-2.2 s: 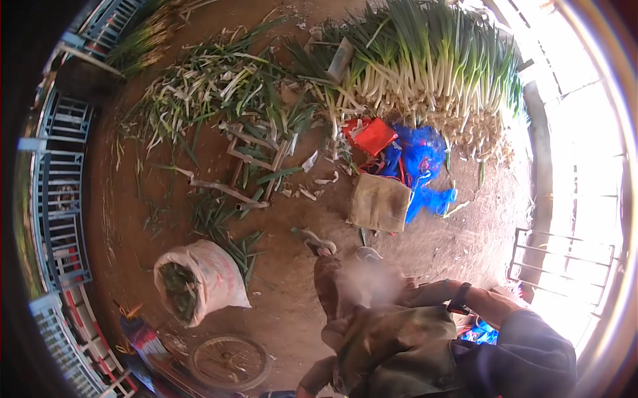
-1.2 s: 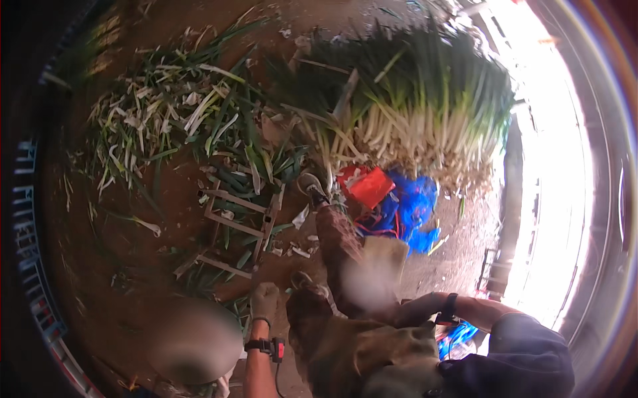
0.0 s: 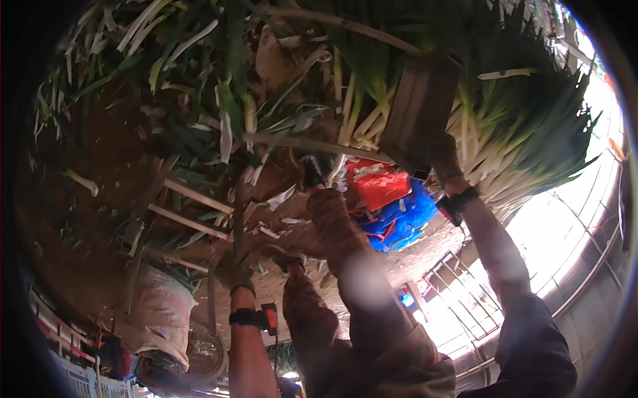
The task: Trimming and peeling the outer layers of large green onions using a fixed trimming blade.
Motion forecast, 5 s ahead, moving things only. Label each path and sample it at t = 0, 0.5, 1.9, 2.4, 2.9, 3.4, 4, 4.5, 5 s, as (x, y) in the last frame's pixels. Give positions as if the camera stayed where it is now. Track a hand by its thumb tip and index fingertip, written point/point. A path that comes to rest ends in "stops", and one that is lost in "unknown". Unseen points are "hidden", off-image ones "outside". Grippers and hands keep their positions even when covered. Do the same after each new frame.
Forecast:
metal end plate with two rails: (421, 111) (362, 98) (243, 116) (238, 116) (239, 124) stops
left hand: (234, 249)/(240, 253) (238, 251)/(238, 256) (230, 246)/(239, 254) (230, 244)/(238, 253) (234, 247)/(228, 253) (229, 250)/(211, 238) (219, 239)/(206, 235) (175, 257)/(178, 251) (209, 248)/(205, 242)
right hand: (426, 137)/(422, 134) (384, 118)/(383, 115) (279, 136)/(275, 126) (269, 137)/(277, 130) (280, 145)/(272, 117) (407, 272)/(409, 265) (363, 243)/(363, 232) (329, 273)/(324, 265) (310, 260)/(307, 257)

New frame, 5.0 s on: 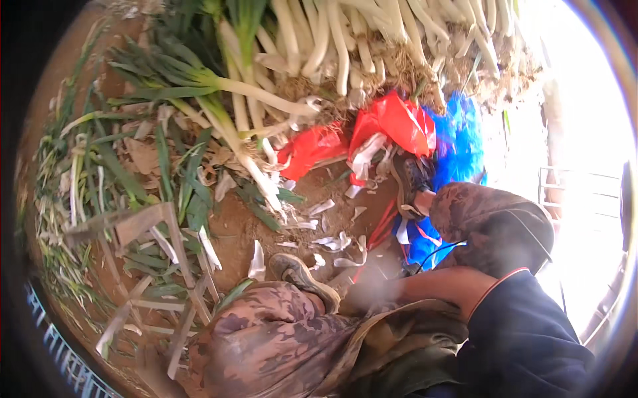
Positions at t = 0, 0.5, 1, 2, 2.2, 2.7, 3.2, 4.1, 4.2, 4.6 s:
metal rack frame: (155, 313) (154, 318) (137, 311) (144, 314) (155, 303) stops
bunch of large green onions: hidden hidden hidden hidden hidden (210, 84) (189, 150) (160, 159) (152, 166) (147, 176)
left hand: (152, 347)/(153, 342) (140, 329)/(136, 321) (144, 331)/(139, 324) (129, 317)/(111, 312) (168, 283)/(157, 268) (244, 247)/(241, 242) (225, 204)/(230, 193) (200, 222)/(198, 215) (190, 221)/(188, 213) (186, 216)/(181, 203)
right hand: (347, 316)/(345, 314) (316, 292)/(307, 279) (328, 343)/(318, 332) (515, 305)/(517, 275) (482, 277)/(472, 244) (274, 102)/(278, 86) (232, 209)/(227, 191) (214, 200)/(216, 171) (221, 156)/(232, 128) (212, 160)/(217, 141)

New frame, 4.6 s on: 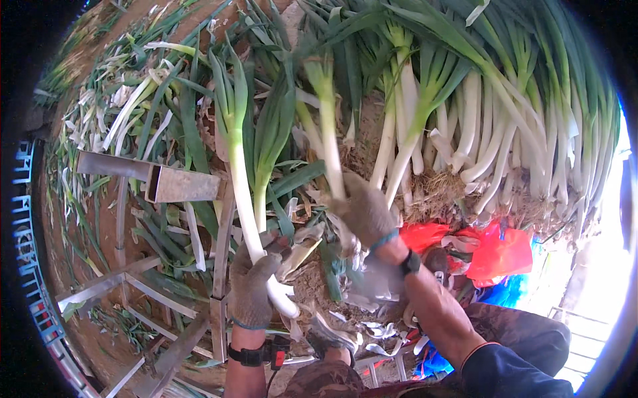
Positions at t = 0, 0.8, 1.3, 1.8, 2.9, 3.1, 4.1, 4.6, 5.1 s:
bunch of large green onions: (244, 174) (259, 178) (261, 324) (311, 389) outside outside hidden hidden hidden
single large green onion: (309, 129) (311, 112) (458, 199) (448, 281) hidden hidden hidden hidden hidden
left hand: (277, 256)/(271, 232) (298, 272)/(300, 260) (292, 394)/(289, 377) outside outside outside unknown
right hand: (327, 204)/(340, 186) (346, 194)/(345, 191) (445, 310)/(437, 293) (449, 338)/(440, 336) (360, 363)/(365, 339) (355, 354)/(358, 336) unknown

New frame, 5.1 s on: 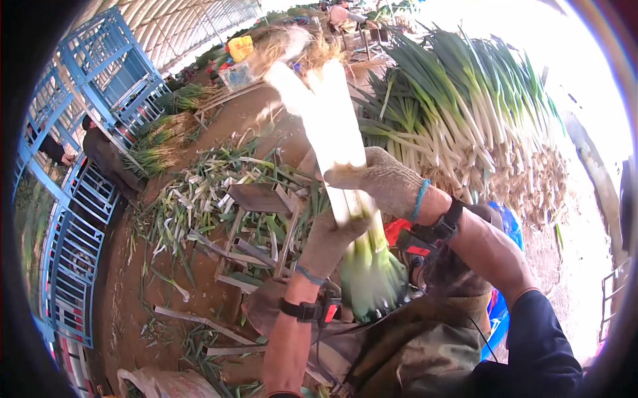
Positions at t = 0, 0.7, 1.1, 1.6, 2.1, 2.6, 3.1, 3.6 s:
bunch of large green onions: (351, 199) (353, 241) (366, 253) (391, 244) (344, 175) (222, 88) (147, 238) (233, 255)
left hand: (361, 220)/(363, 205) (329, 230)/(311, 184) (315, 260)/(324, 230) (180, 186)/(187, 175) (396, 211)/(316, 175) (256, 122)/(181, 101) (143, 263)/(131, 239) (239, 275)/(223, 257)
right hand: (336, 176)/(328, 174) (362, 255)/(338, 228) (386, 279)/(362, 260) (394, 250)/(378, 226) (335, 153)/(316, 138) (289, 132)/(265, 113) (294, 172)/(289, 166) (327, 268)/(322, 269)

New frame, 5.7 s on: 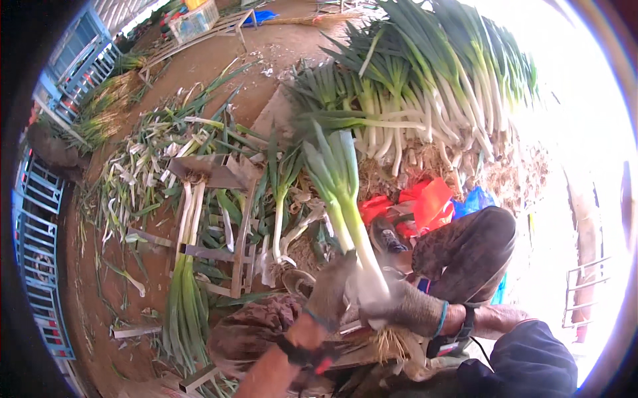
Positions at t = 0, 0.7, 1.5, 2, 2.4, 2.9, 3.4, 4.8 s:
bunch of large green onions: (349, 221) (318, 202) (307, 214) (281, 198) (321, 329) (379, 357) (369, 254) (389, 280)
left hand: (349, 259)/(357, 260) (314, 274)/(317, 264) (327, 252)/(316, 247) (285, 243)/(287, 246) (328, 395)/(314, 374) (389, 334)/(374, 300) (378, 279)/(370, 247) (379, 234)/(311, 194)
right hand: (363, 314)/(359, 308) (336, 248)/(339, 254) (314, 234)/(310, 245) (316, 222)/(322, 209) (299, 354)/(280, 352) outside (382, 248)/(309, 186) outside/(314, 93)

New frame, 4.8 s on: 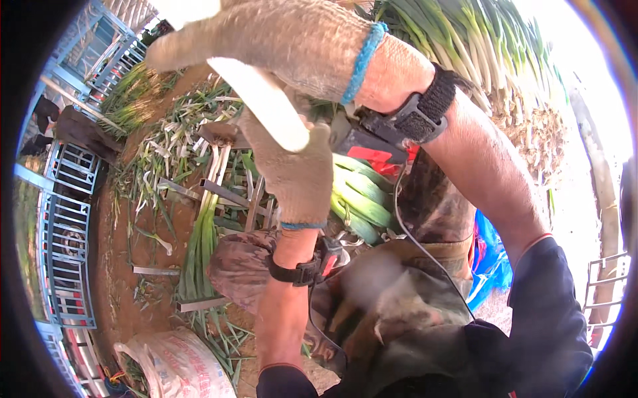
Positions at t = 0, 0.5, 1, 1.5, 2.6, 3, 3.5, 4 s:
bunch of large green onions: (294, 134) (193, 150) (138, 184) (148, 191) (64, 198) (98, 195) (157, 198) (245, 168)
long green onion leaf: hidden hidden hidden hidden hidden (202, 259) (275, 312) (300, 309)
left hand: (310, 127)/(259, 99) (202, 130)/(164, 134) (131, 148)/(103, 167) (144, 163)/(108, 178) unknown
right hand: (183, 70)/(211, 36) (289, 200)/(299, 191) (271, 211)/(281, 200) (274, 210)/(278, 203) (244, 219)/(250, 213) (289, 376)/(267, 360) (340, 393)/(324, 385) outside/(343, 391)

